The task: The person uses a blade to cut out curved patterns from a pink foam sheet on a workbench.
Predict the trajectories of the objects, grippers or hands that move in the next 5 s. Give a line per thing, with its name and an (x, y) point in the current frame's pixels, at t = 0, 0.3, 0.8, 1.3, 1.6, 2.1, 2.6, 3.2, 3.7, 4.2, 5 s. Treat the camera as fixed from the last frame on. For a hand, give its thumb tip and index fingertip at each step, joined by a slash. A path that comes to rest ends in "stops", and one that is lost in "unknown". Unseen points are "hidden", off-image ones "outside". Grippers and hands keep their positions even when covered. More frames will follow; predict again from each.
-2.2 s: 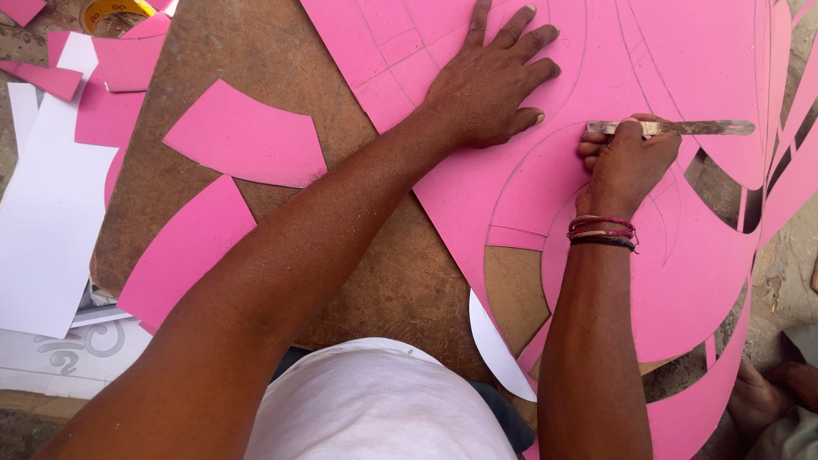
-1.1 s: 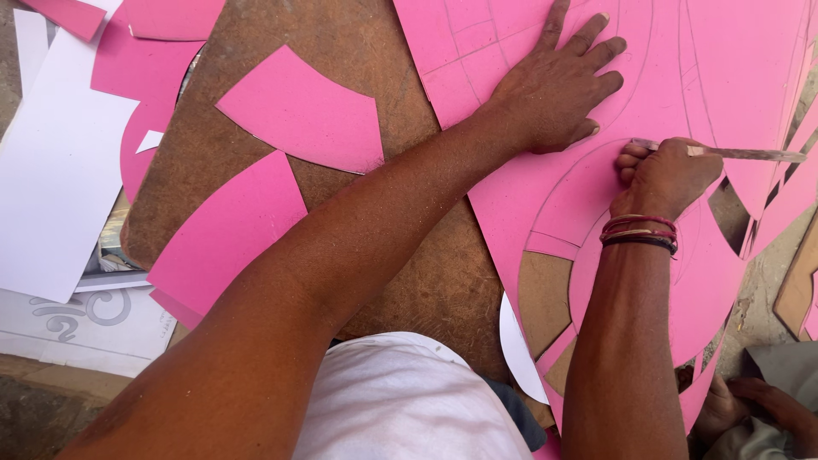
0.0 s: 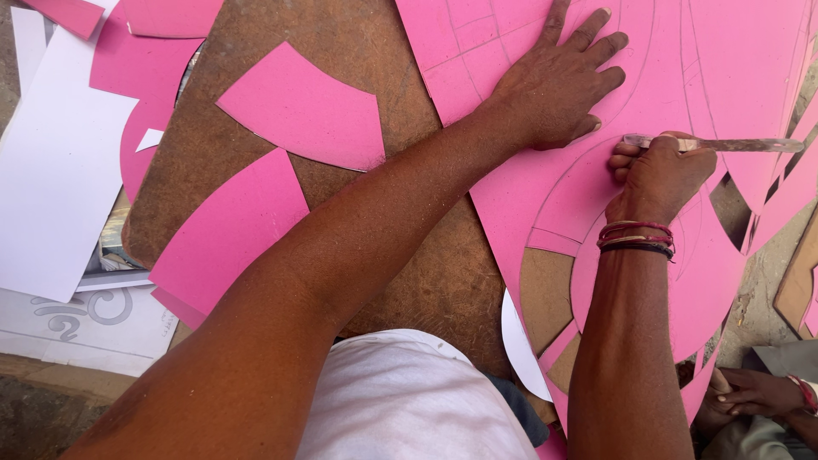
metal cutting blade: (713, 144) (707, 143) (703, 138) (696, 140) (694, 142) (689, 145) (684, 150) (675, 159) (663, 172) (651, 183) (637, 194)
left hand: (591, 128)/(608, 78) (593, 126)/(608, 77) (592, 121)/(612, 71) (592, 118)/(614, 69) (592, 120)/(618, 67) (595, 119)/(622, 65) (599, 120)/(624, 67) (604, 115)/(627, 66) (612, 118)/(633, 67) stops
right hand: (667, 137)/(668, 138) (659, 138)/(661, 136) (656, 132)/(657, 131) (647, 137)/(648, 133) (641, 145)/(645, 135) (640, 141)/(639, 139) (633, 147)/(632, 146) (623, 158)/(620, 156) (614, 171)/(611, 168) (603, 184)/(599, 182) (591, 197)/(587, 195)

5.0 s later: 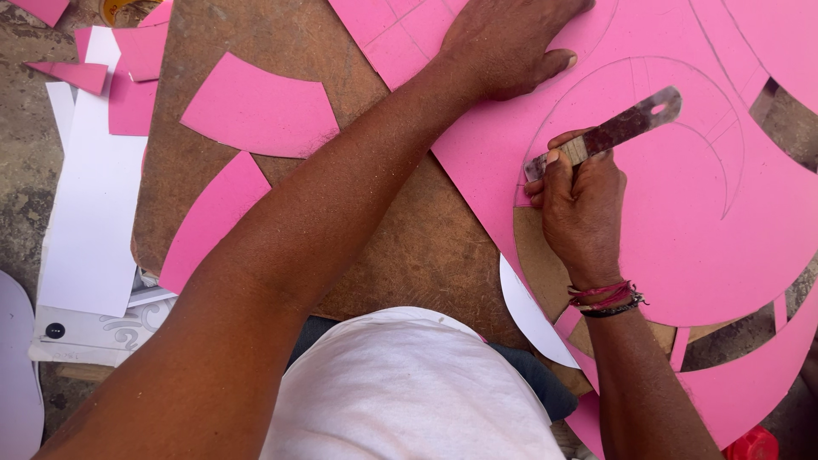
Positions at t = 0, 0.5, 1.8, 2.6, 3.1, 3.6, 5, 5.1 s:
metal cutting blade: (605, 135) (595, 150) (715, 61) (704, 55) (667, 58) (634, 78) (551, 192) (551, 195)
left hand: (572, 62)/(581, 3) (570, 61)/(579, 2) (554, 77)/(569, 17) (553, 71)/(563, 14) (550, 72)/(563, 14) (553, 71)/(568, 9) (547, 84)/(559, 27) (548, 84)/(560, 27)
right hand: (556, 151)/(552, 149) (549, 164)/(545, 161) (664, 64)/(657, 60) (650, 62)/(647, 60) (612, 69)/(608, 68) (580, 90)/(573, 99) (519, 195)/(517, 198) (522, 198)/(519, 196)

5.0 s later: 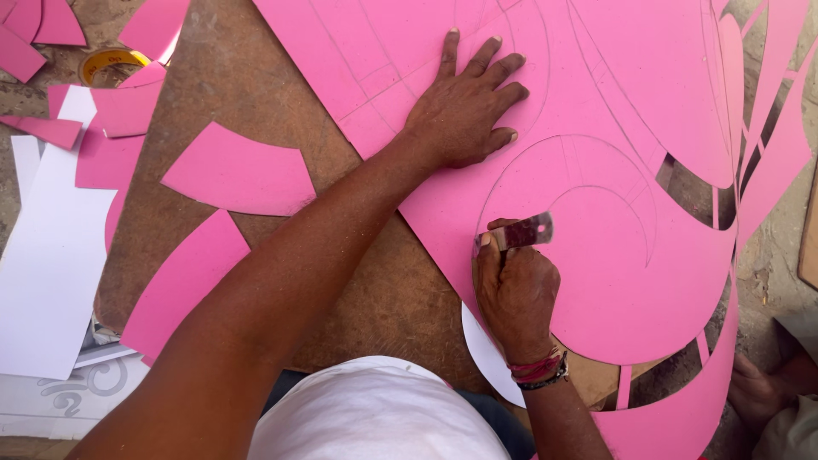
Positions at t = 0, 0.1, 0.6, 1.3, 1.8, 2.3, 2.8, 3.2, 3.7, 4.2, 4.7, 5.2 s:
metal cutting blade: (516, 234) (516, 236) (631, 117) (605, 90) (608, 135) (623, 141) (637, 183) (640, 182) (634, 191) (637, 187) (624, 188) (606, 213)
right hand: (487, 236)/(486, 238) (491, 239)/(488, 237) (593, 121)/(589, 121) (580, 110)/(573, 113) (579, 158)/(576, 165) (587, 160)/(583, 162) (598, 180)/(597, 179) (598, 181)/(599, 177) (596, 184)/(595, 184) (597, 184)/(596, 182) (582, 186)/(579, 188) (564, 209)/(560, 208)

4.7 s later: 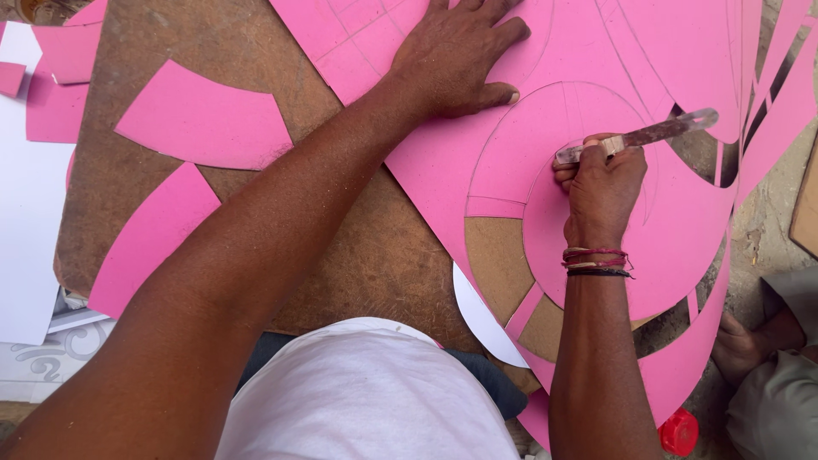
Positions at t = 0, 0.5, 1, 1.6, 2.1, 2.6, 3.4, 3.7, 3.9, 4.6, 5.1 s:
metal cutting blade: (638, 138) (617, 166) (659, 121) (656, 79) (718, 145) (752, 349) (754, 356) (754, 358) (762, 251) (669, 102) (667, 100)
large pink foam sheet: (573, 109) (573, 109) (573, 109) (573, 109) (573, 109) (573, 109) (559, 75) (554, 78) (544, 99) stops
curved pink foam cutout: hidden (524, 139) (531, 107) outside (363, 60) (315, 250) stops
left hand: (510, 101)/(515, 29) (512, 95)/(518, 22) (505, 92)/(512, 39) outside outside (250, 10)/outside (323, 27)/(324, 12) (318, 34)/(323, 24) (337, 34)/(321, 3) (542, 220)/(544, 159) (541, 219)/(540, 161)
right hand: (591, 138)/(588, 140) (571, 163)/(567, 162) (615, 108)/(608, 101) (623, 64)/(614, 56) (684, 137)/(671, 133) (734, 340)/(723, 331) (690, 281)/(661, 284) (733, 287)/(706, 282) (729, 247)/(717, 246) (636, 101)/(632, 103) (632, 99)/(630, 99)

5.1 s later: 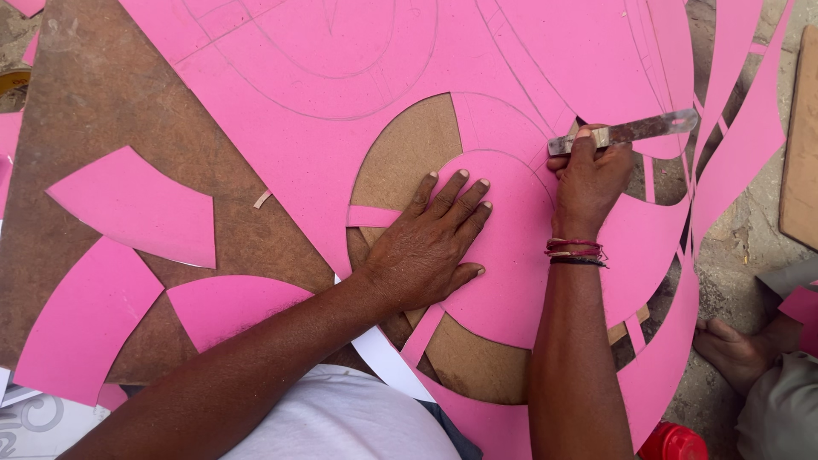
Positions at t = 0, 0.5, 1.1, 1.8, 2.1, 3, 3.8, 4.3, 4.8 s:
metal cutting blade: (624, 133) (626, 119) (604, 132) (637, 168) (621, 151) (611, 151) (600, 158) (530, 50) (497, 39)
right hand: (586, 130)/(584, 129) (586, 125)/(585, 127) (564, 136)/(557, 139) (588, 155)/(579, 156) (581, 146)/(578, 149) (569, 156)/(567, 159) (553, 152)/(549, 149) (484, 66)/(484, 76) (494, 53)/(484, 60)

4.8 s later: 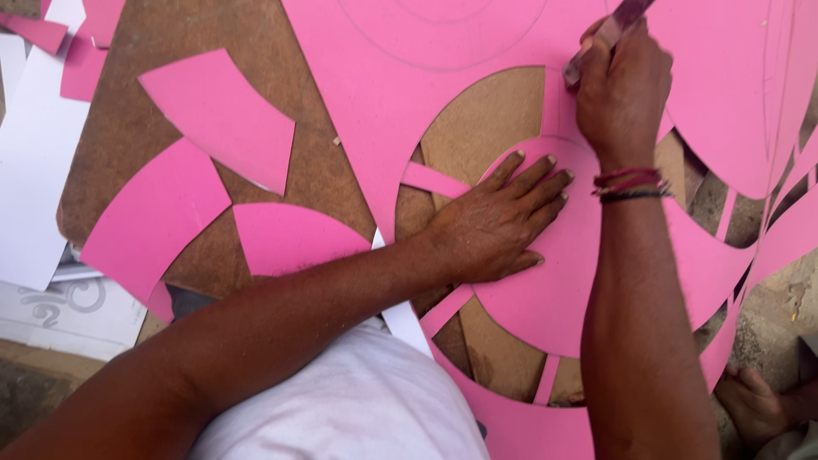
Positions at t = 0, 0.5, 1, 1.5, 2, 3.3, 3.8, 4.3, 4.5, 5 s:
metal cutting blade: (613, 28) (631, 42) (623, 89) (637, 112) (613, 113) (610, 98) (626, 105) (635, 108) (637, 110) (649, 110)
right hand: (606, 43)/(591, 48) (596, 64)/(583, 83) (584, 117)/(575, 132) (592, 121)/(583, 118) (572, 121)/(571, 121) (599, 122)/(585, 126) (613, 131)/(599, 135) (608, 130)/(601, 136) (609, 131)/(602, 135) (606, 132)/(609, 141)

